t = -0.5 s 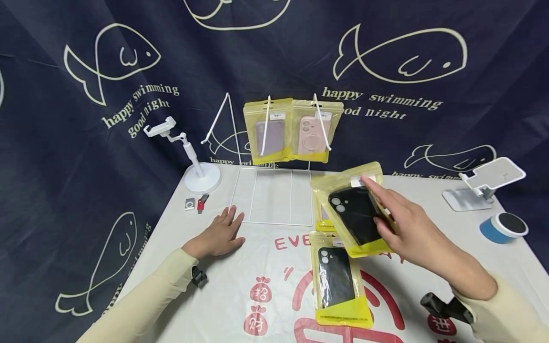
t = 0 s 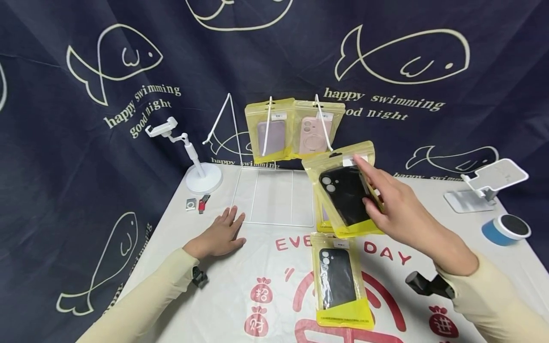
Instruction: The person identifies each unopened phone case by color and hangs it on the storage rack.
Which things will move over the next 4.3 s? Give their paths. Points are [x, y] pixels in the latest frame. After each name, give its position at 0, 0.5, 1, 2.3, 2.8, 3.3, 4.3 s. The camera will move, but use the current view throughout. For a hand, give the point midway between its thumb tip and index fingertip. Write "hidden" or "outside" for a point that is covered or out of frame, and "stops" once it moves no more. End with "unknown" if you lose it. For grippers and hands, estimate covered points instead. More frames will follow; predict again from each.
black phone case in yellow pouch: [345, 192] [342, 187] [339, 184] [322, 146] [319, 139] [313, 139] [315, 135]
right hand: [367, 180] [364, 174] [358, 170] [339, 134] [337, 130] [333, 136] [356, 189]

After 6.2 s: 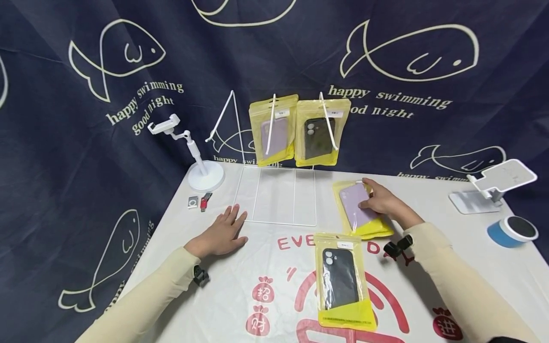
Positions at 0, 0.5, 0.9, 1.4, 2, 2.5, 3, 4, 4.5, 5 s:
purple phone case in yellow pouch: [359, 207] [350, 200] [318, 199] [288, 186] [283, 183] [282, 176] [281, 165] [274, 145] [266, 135] [274, 136]
right hand: [368, 192] [355, 186] [328, 194] [304, 183] [296, 174] [295, 166] [293, 153] [285, 130] [285, 138] [290, 158]

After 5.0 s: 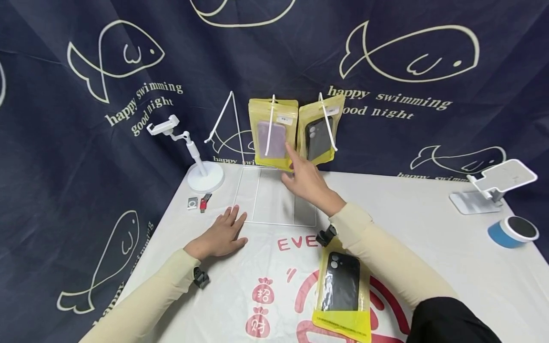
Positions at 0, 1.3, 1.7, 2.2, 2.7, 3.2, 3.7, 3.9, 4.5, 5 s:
black phone case in yellow pouch: [342, 284] [343, 285] [344, 286] [348, 275] [351, 267] [359, 261] [372, 264] [373, 260] [371, 260] [363, 247]
right hand: [290, 158] [338, 275] [344, 277] [355, 264] [355, 241] [354, 238] [367, 238] [367, 235] [376, 232] [366, 220]

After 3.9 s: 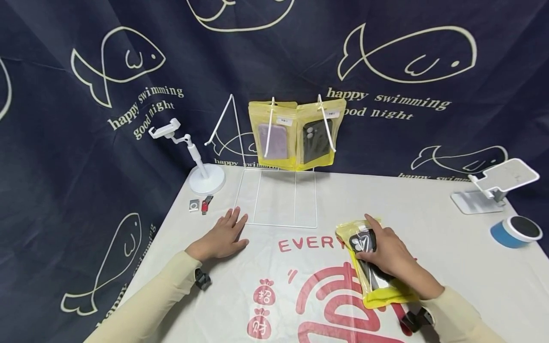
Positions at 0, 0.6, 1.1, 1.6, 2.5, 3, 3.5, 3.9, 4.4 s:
black phone case in yellow pouch: [373, 261] [372, 260] [362, 248] [350, 217] [342, 188] [335, 176] [328, 157] [327, 148] hidden
right hand: [368, 236] [376, 232] [366, 221] [364, 198] [356, 164] [350, 152] [346, 136] [345, 129] unknown

